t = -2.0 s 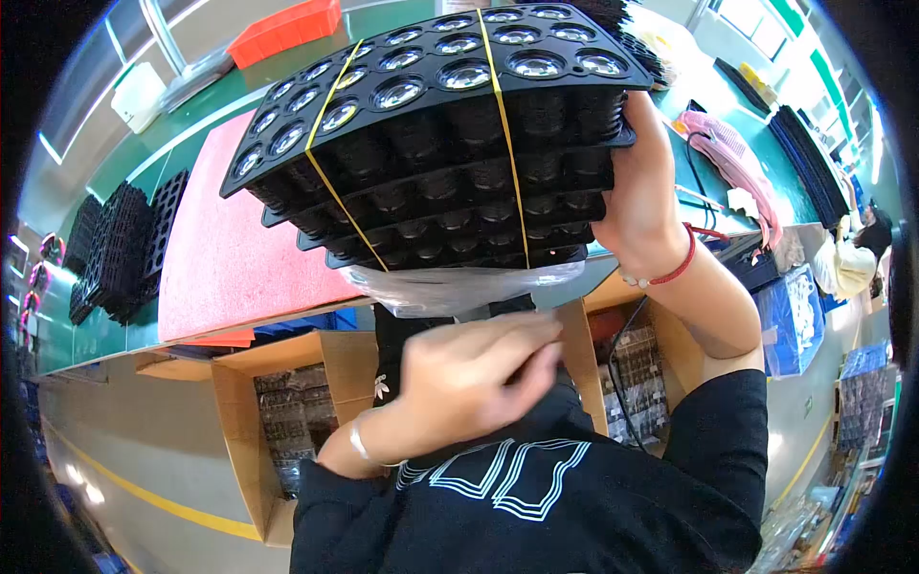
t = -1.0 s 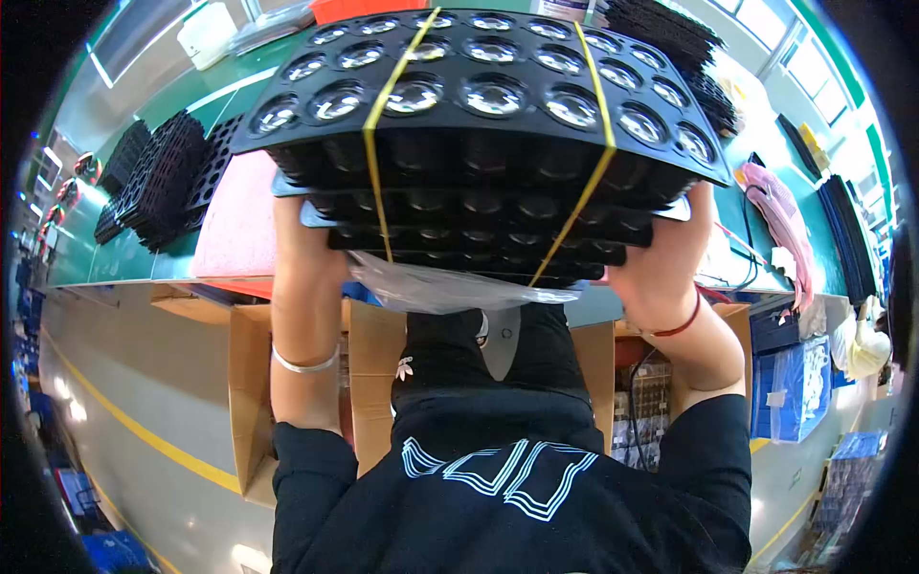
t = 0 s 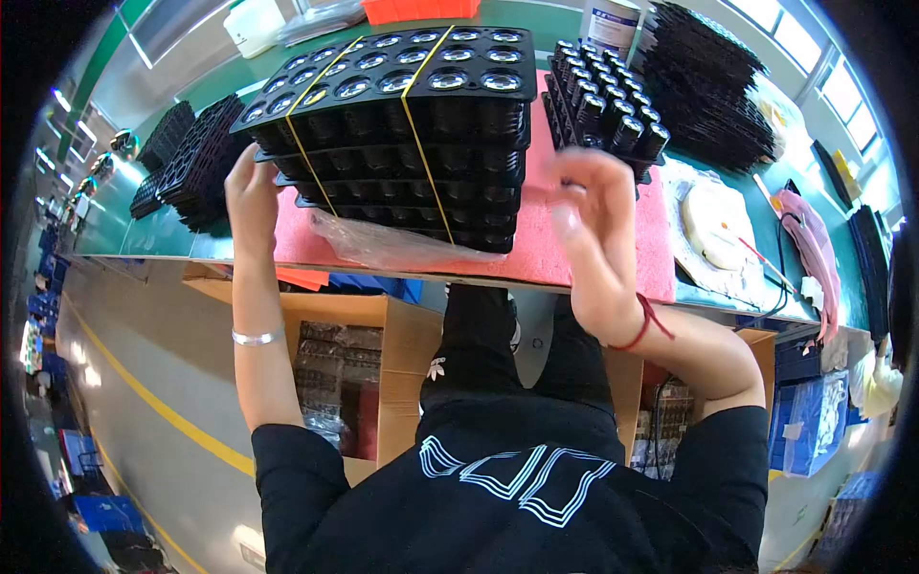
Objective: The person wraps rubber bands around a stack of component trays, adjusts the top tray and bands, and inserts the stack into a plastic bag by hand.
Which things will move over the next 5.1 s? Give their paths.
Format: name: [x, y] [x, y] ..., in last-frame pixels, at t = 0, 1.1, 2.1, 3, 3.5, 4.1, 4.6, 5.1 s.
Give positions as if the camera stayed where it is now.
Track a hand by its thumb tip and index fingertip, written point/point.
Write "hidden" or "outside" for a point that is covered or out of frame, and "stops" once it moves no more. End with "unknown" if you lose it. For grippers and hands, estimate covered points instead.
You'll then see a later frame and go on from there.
stack of black component trays: [402, 141] [461, 153] [434, 136] [442, 130] [439, 123] [446, 136] [423, 152] [396, 145]
yellow rubber band: [405, 99] [439, 184] [369, 144] [374, 161] [379, 176] [399, 167] [409, 161] [407, 166]
yellow rubber band: [287, 118] [369, 170] [309, 139] [317, 142] [320, 153] [314, 158] [314, 179] [303, 153]
clear plastic bag: [395, 245] [411, 243] [441, 224] [440, 232] [439, 238] [432, 232] [411, 233] [384, 228]
left hand: [267, 148]/[282, 140] [555, 124]/outside [442, 78]/outside [440, 109]/[481, 4] [424, 118]/outside [444, 105]/[500, 13] [498, 125]/[505, 13] [515, 129]/[493, 0]
right hand: [559, 216]/[558, 159] [500, 277]/[494, 258] [535, 252]/[523, 228] [541, 218]/[528, 207] [537, 191]/[525, 193] [537, 189]/[543, 189] [546, 206]/[544, 198] [548, 210]/[538, 194]

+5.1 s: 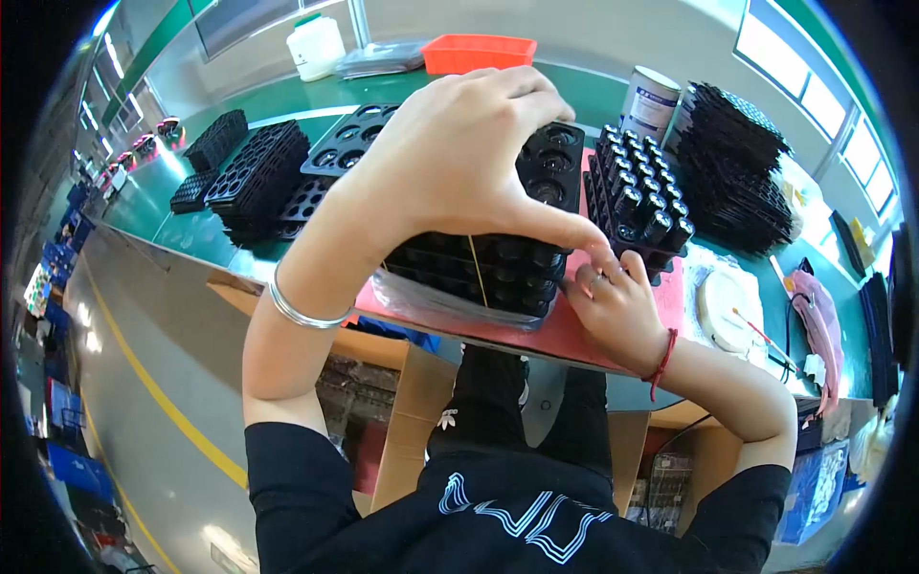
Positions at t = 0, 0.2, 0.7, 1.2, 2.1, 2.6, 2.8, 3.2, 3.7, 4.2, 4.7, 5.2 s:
stack of black component trays: [467, 237] [459, 240] [459, 240] [452, 208] stops
yellow rubber band: [474, 258] [474, 257] [474, 257] [471, 203] [480, 201] [480, 201] [474, 203] [474, 200] [470, 202] [481, 198] stops
yellow rubber band: [372, 217] [369, 206] [362, 183] [366, 182] [372, 182] [373, 181] [368, 182] [367, 184] [361, 182] [369, 178] stops
left hand: [567, 235]/[565, 107] [579, 230]/[558, 102] [320, 159]/[332, 101] [339, 148]/[365, 98] [357, 163]/[373, 103] [360, 163]/[373, 103] [352, 160]/[368, 99] [334, 200]/[318, 168] [344, 188]/[339, 170] [343, 194]/[334, 165] [345, 200]/[341, 173] [349, 142]/[322, 93]
right hand: [578, 294]/[571, 278] [608, 298]/[608, 298] [503, 228]/[556, 82] [510, 222]/[559, 106] [519, 204]/[590, 98] [520, 210]/[581, 103] [517, 216]/[574, 109] [516, 215]/[577, 110] [515, 212]/[578, 110] [524, 205]/[571, 109] stops

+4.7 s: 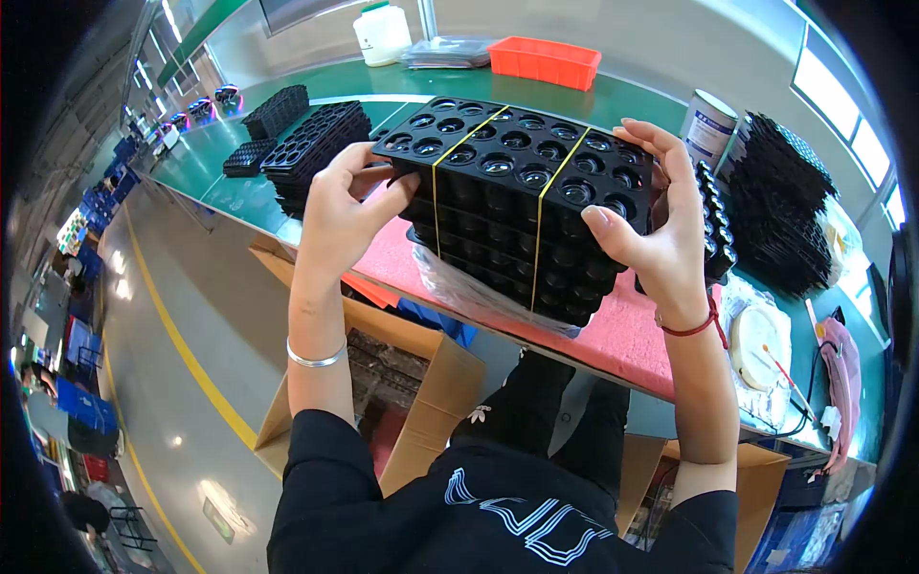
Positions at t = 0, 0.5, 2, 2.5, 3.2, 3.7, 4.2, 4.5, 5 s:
stack of black component trays: [513, 208] [516, 208] [547, 203] [543, 204] [540, 203] [541, 203] [542, 203] [544, 208] [534, 215]
yellow rubber band: [541, 198] [540, 197] [540, 229] [535, 226] [531, 225] [531, 224] [531, 224] [533, 219] [538, 189]
yellow rubber band: [434, 166] [434, 167] [431, 203] [431, 203] [429, 203] [429, 205] [428, 204] [428, 205] [435, 230]
clear plastic bag: [485, 298] [485, 297] [517, 304] stops
left hand: [405, 182]/[404, 156] [418, 126]/[395, 76] [555, 220]/[610, 117] [564, 220]/[606, 125] [564, 220]/[603, 125] [565, 224]/[604, 125] [568, 223]/[606, 125] [563, 221]/[606, 125] [546, 227]/[557, 38]
right hand: [580, 212]/[629, 130] [582, 215]/[631, 131] [607, 243]/[642, 252] [652, 217]/[656, 205] [646, 225]/[648, 214] [650, 213]/[645, 190] [640, 187]/[640, 167] [668, 198]/[679, 129] [594, 240]/[634, 128]

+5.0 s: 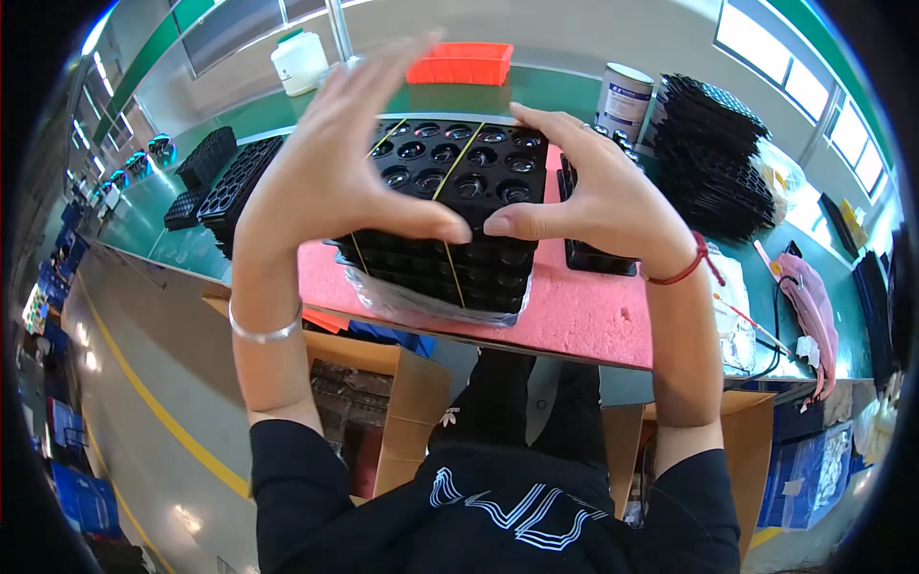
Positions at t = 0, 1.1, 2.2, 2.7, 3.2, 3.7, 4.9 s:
stack of black component trays: [438, 218] [428, 215] [423, 214] [421, 216] [420, 214] [418, 216] [428, 210]
yellow rubber band: [438, 194] [465, 201] [465, 199] [459, 202] [460, 204] [454, 202] [467, 206]
yellow rubber band: [358, 250] [360, 189] [363, 184] [361, 186] [361, 187] [359, 185] [368, 193]
left hand: [450, 227]/[435, 49] [375, 261]/[369, 221] [427, 236]/[373, 244] [446, 229]/[392, 232] [446, 234]/[403, 227] [355, 187]/[302, 147] [410, 198]/[337, 99]
right hand: [496, 229]/[530, 115] [489, 227]/[515, 112] [491, 222]/[511, 106] [489, 221]/[510, 97] [491, 222]/[507, 100] [496, 217]/[499, 101] [517, 221]/[505, 104]

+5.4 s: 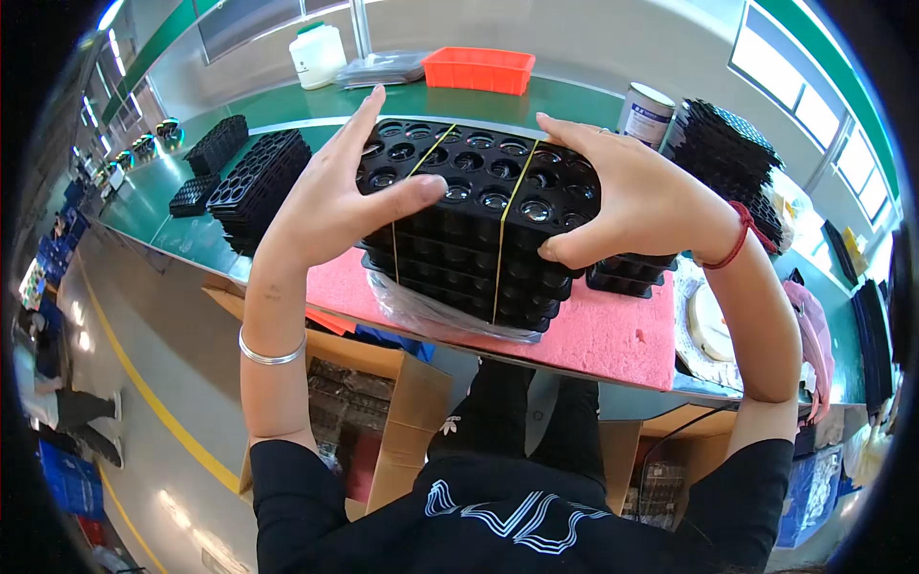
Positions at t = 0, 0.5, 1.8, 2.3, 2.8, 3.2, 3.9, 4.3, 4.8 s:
stack of black component trays: [471, 227] [466, 230] [465, 230] [476, 226] [495, 215] [476, 214] [462, 224] [513, 215] [518, 218]
yellow rubber band: [503, 222] [496, 217] [495, 223] [487, 223] [476, 219] [429, 228] [394, 217] [443, 224] [458, 215]
yellow rubber band: [393, 227] [389, 223] [389, 227] [383, 232] [339, 202] [325, 210] [342, 191] [409, 222] [409, 222]
left hand: [441, 196]/[373, 97] [444, 225]/[460, 95] [468, 231]/[503, 129] [465, 240]/[505, 122] [288, 231]/[327, 209] [304, 255]/[340, 233] [299, 261]/[329, 231] [309, 291]/[318, 135] [477, 254]/[530, 131]
right hand: [560, 250]/[548, 127] [550, 240]/[544, 114] [549, 241]/[549, 111] [545, 245]/[554, 116] [584, 331]/[637, 247] [535, 347]/[595, 287] [548, 347]/[595, 288] [549, 353]/[584, 300] [480, 344]/[499, 255]

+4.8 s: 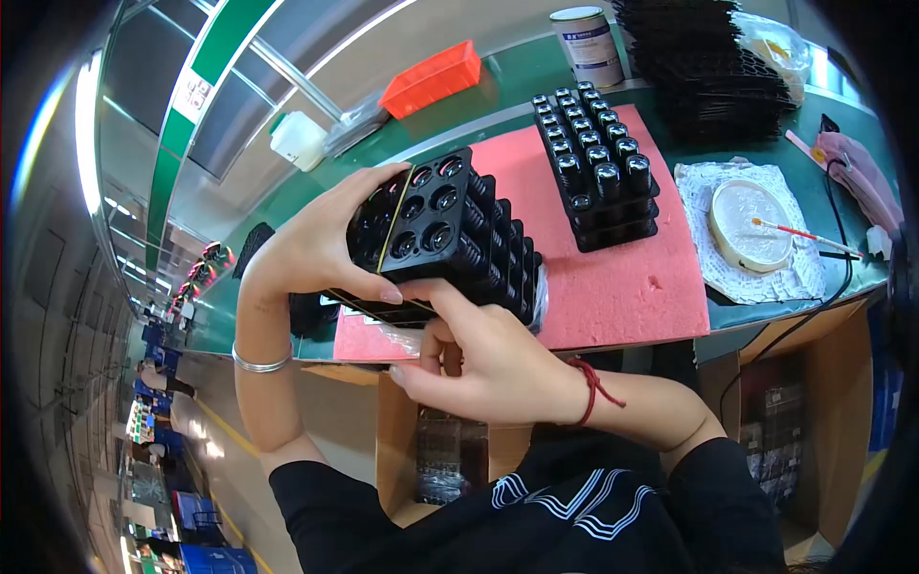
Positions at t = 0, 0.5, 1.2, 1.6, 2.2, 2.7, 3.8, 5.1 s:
stack of black component trays: [431, 244] [422, 247] [413, 256] [413, 259] [413, 256] [400, 279] [383, 281] [387, 283]
yellow rubber band: [381, 268] [431, 258] [509, 235] [506, 243] [502, 282] stops
yellow rubber band: [345, 301] [345, 301] [345, 301] [345, 301] [345, 301] [345, 301] [268, 285] [276, 258]
left hand: [396, 298]/[403, 162] [391, 288]/[401, 171] [386, 280]/[400, 170] [387, 279]/[397, 170] [387, 281]/[398, 170] [372, 272]/[338, 156] [251, 270]/[263, 269] [283, 252]/[270, 220]
right hand: [407, 376]/[408, 293] [409, 359]/[418, 318] [486, 194]/[467, 190] [473, 267]/[479, 270] [498, 380]/[498, 335] [315, 227]/[322, 155] [358, 291]/[394, 198] [359, 282]/[396, 192]

